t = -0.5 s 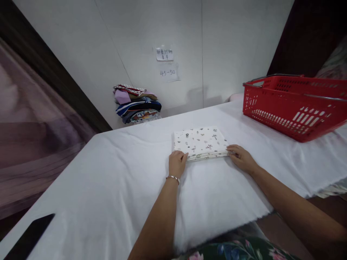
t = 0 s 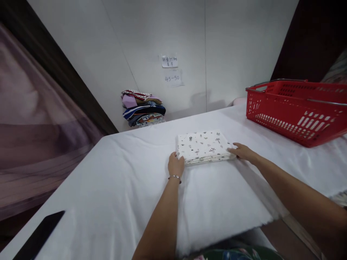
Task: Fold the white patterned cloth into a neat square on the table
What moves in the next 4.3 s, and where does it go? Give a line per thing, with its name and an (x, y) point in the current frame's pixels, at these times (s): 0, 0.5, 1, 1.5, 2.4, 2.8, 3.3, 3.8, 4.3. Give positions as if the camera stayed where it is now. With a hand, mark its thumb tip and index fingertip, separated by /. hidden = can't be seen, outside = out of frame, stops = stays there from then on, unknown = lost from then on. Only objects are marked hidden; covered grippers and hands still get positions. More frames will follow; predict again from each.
white patterned cloth: (204, 147) (209, 151) (207, 151) (209, 153) (202, 151) (202, 151) (204, 155) (204, 155) (203, 151)
left hand: (182, 157)/(176, 152) (182, 160)/(178, 154) (182, 162)/(178, 158) (183, 160)/(179, 160) (180, 163)/(181, 163) (181, 161)/(181, 164) (184, 164)/(181, 164) stops
right hand: (228, 149)/(232, 144) (232, 157)/(236, 146) (213, 140)/(211, 134) (210, 140)/(210, 133) (182, 159)/(182, 162) (184, 160)/(179, 160) (185, 146)/(183, 148) (182, 146)/(181, 146) (185, 149)/(182, 146)

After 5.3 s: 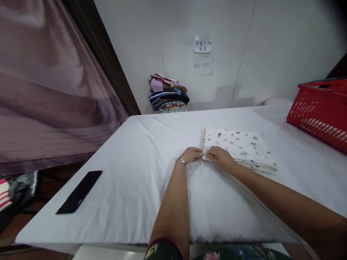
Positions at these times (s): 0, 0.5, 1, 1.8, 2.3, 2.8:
left hand: (203, 155)/(204, 153) (205, 152)/(204, 154) (205, 154)/(202, 153) (204, 153)/(203, 153) (204, 153)/(203, 152) (204, 153)/(206, 144)
right hand: (208, 154)/(207, 158) (206, 158)/(204, 158) (255, 169)/(247, 162) (273, 163)/(277, 172) (265, 161)/(278, 170) (269, 163)/(274, 164)

